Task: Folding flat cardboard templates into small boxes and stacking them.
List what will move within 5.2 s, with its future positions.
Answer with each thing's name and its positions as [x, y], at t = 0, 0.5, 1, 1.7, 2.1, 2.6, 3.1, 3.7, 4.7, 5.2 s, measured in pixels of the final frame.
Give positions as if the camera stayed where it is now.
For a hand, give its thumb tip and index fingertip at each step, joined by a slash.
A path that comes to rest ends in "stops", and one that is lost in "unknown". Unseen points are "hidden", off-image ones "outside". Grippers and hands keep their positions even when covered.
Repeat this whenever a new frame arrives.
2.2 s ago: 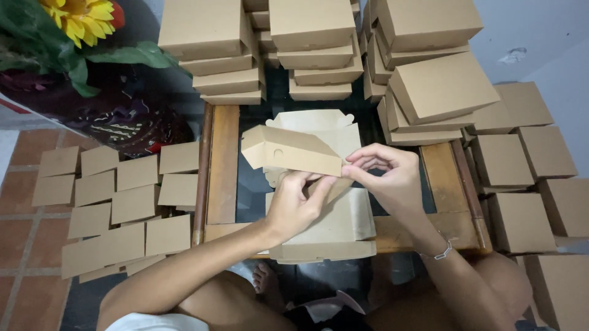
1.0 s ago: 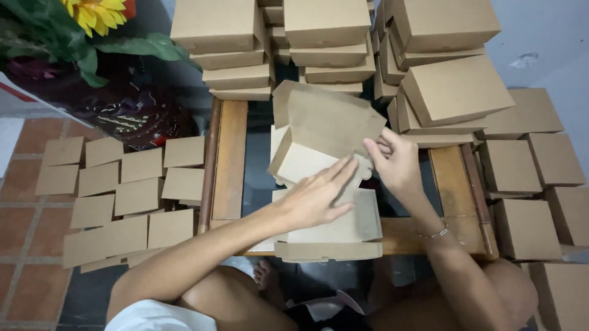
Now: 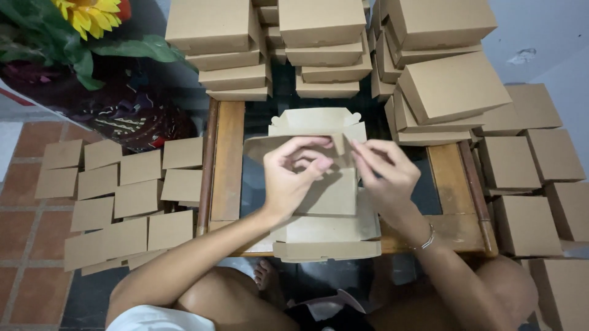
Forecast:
brown cardboard folding box: [313, 170] [309, 170] [290, 160] [294, 170] [295, 167] [295, 167] [296, 167] [298, 172] stops
left hand: [334, 158]/[327, 139] [331, 159]/[328, 158] [337, 172]/[329, 173] [334, 164]/[333, 167] [327, 166]/[328, 167] [332, 165]/[331, 171] [332, 166]/[335, 172] [332, 173]/[331, 176] [333, 173]/[329, 171] [336, 177]/[333, 178]
right hand: [358, 147]/[355, 140] [348, 163]/[349, 155] [344, 172]/[347, 165] [347, 169]/[347, 160] [348, 167]/[347, 158] [348, 169]/[347, 159] [348, 165]/[350, 157] [348, 166]/[349, 164] [345, 174]/[347, 175] [340, 177]/[345, 178]

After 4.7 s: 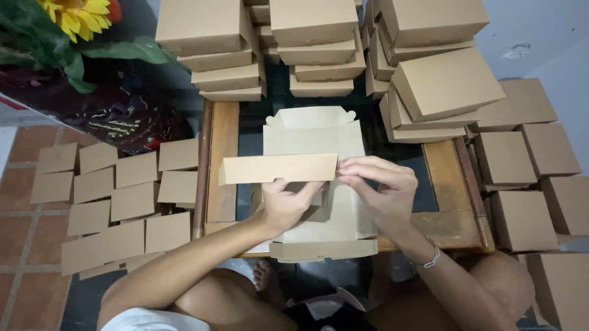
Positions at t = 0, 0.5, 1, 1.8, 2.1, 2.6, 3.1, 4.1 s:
brown cardboard folding box: [287, 175] [288, 174] [297, 158] [314, 185] [332, 189] [319, 177] [307, 179] [307, 172]
left hand: [326, 172]/[323, 171] [329, 176]/[326, 177] [323, 172]/[322, 156] [379, 275]/[387, 215] [312, 201]/[290, 174] [311, 162]/[306, 129] [290, 152]/[293, 136] [282, 147]/[292, 146]
right hand: [338, 173]/[340, 173] [333, 176]/[337, 177] [330, 170]/[332, 167] [356, 149]/[355, 129] [342, 150]/[335, 140] [326, 150]/[323, 131] [316, 140]/[314, 138] [319, 140]/[312, 140]

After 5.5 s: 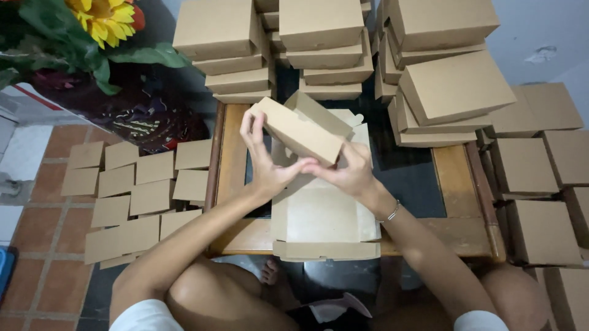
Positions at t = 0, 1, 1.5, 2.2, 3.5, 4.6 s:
brown cardboard folding box: [302, 131] [290, 138] [291, 140] [292, 145] [276, 150] [281, 150]
left hand: [318, 159]/[260, 111] [301, 192]/[309, 187] [331, 186]/[321, 179] [346, 182]/[352, 163] [342, 156]/[334, 161] [338, 141]/[345, 138]
right hand: [299, 163]/[325, 147] [340, 143]/[324, 133] [330, 149]/[331, 148] [342, 144]/[338, 143] [334, 131]/[328, 130] [341, 136]/[336, 131]

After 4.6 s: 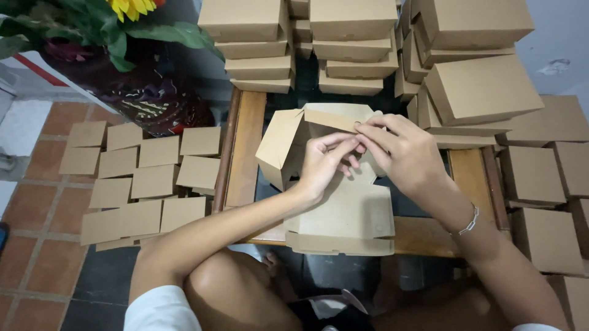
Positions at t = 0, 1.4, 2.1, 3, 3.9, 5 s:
left hand: [357, 138]/[363, 136] [356, 138]/[360, 134] [359, 147]/[359, 137] [355, 150]/[359, 136] [354, 148]/[354, 142] [355, 151]/[352, 144]
right hand: [363, 132]/[359, 127] [365, 135]/[358, 132] [372, 129]/[365, 133] [368, 134]/[363, 136] [368, 138]/[361, 138] [364, 146]/[359, 147]

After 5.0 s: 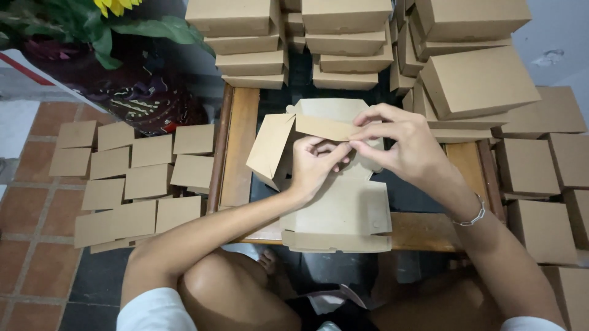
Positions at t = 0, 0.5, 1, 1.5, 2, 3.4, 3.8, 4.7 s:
brown cardboard folding box: [293, 144] [292, 142] [295, 141] [293, 141] [296, 141] [330, 162] [332, 162] [335, 157]
left hand: [349, 147]/[346, 139] [346, 141]/[344, 133] [343, 138]/[352, 143] [342, 135]/[341, 150] [348, 134]/[353, 147] [308, 212]/[337, 133] [318, 197]/[340, 129] [319, 200]/[338, 127]
right hand: [358, 141]/[352, 143] [355, 143]/[348, 133] [353, 143]/[351, 123] [348, 154]/[346, 135] [346, 143]/[347, 125] [360, 130]/[359, 128] [357, 129]/[355, 123] [359, 129]/[357, 134]

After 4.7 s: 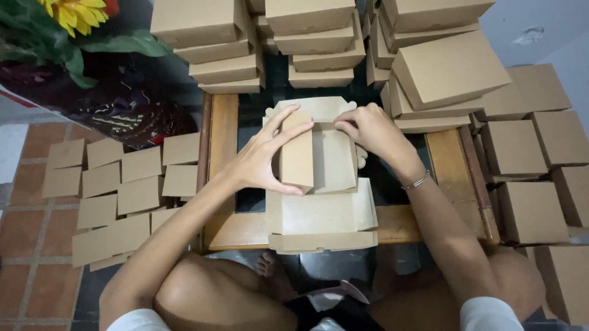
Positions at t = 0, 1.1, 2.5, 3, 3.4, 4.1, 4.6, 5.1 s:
brown cardboard folding box: [315, 154] [314, 156] [295, 116] [309, 136] [311, 149] [313, 155] stops
left hand: [301, 199]/[312, 124] [301, 197]/[313, 126] [245, 115]/[246, 73] [307, 178]/[290, 105] [309, 189]/[305, 125] [317, 188]/[313, 142] [319, 181]/[322, 157] [324, 181]/[326, 166]
right hand: [336, 124]/[336, 129] [339, 131]/[334, 130] [384, 95]/[361, 63] [346, 181]/[326, 86] [355, 185]/[330, 91] [339, 197]/[315, 102] [341, 188]/[315, 107] [342, 190]/[314, 107]

